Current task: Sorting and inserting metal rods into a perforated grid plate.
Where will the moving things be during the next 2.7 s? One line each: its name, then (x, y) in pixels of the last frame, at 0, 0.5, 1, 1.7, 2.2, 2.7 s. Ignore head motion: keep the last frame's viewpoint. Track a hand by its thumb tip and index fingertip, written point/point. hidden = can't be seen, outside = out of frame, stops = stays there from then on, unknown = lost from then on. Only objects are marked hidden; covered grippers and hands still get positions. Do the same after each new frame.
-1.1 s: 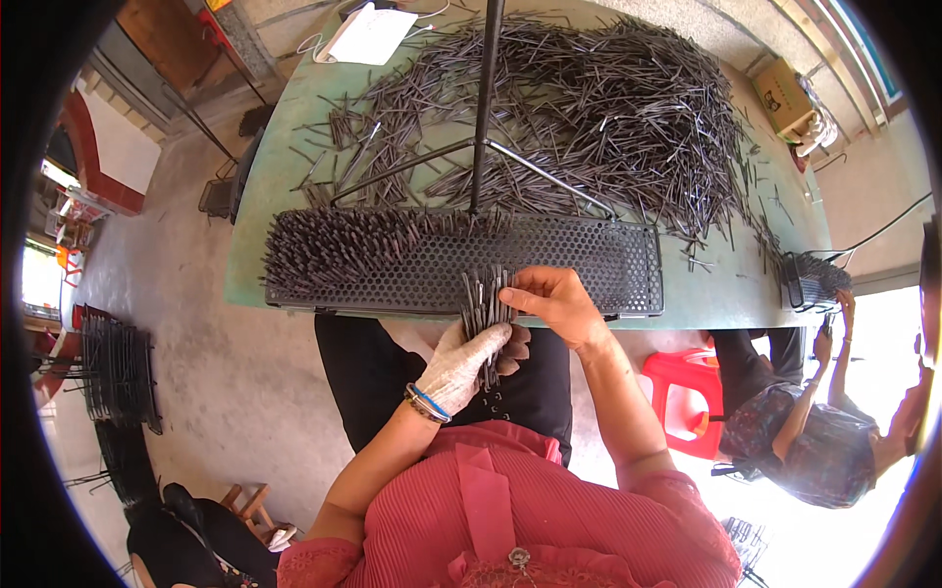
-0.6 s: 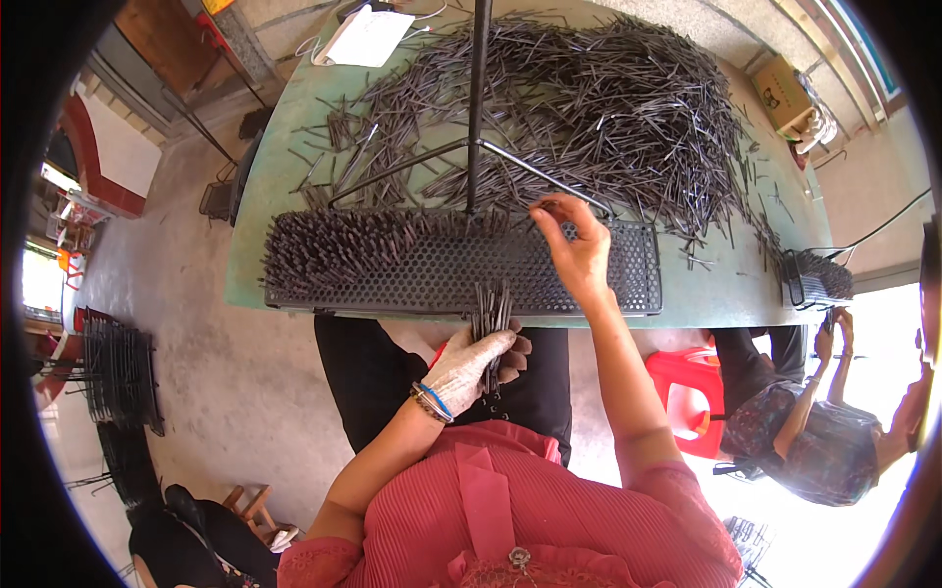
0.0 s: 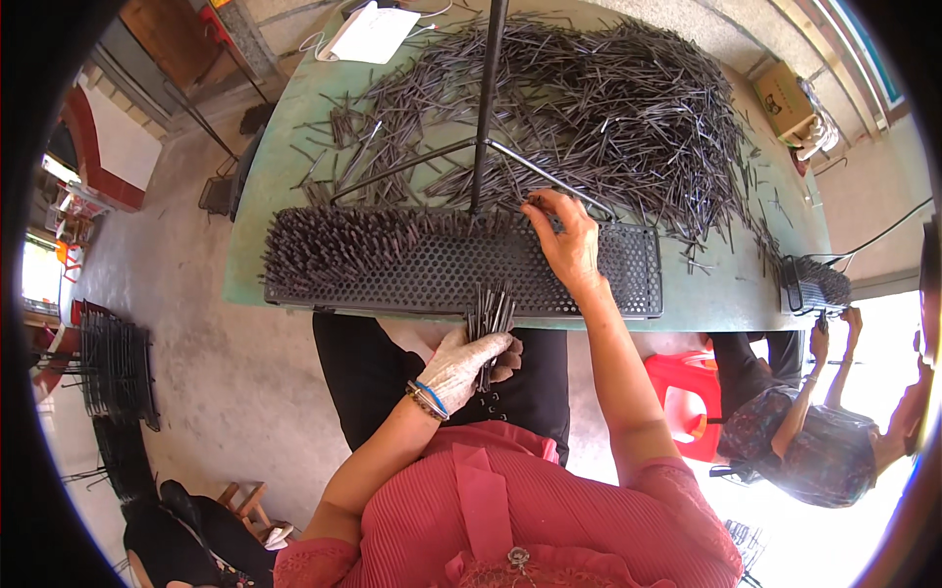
thin dark metal rod: hidden hidden hidden (504, 291) (532, 245) (526, 210)
right hand: (528, 211)/(536, 195) (529, 217)/(537, 195) (518, 219)/(519, 200) (506, 289)/(505, 287) (550, 234)/(541, 227) (533, 210)/(533, 197)

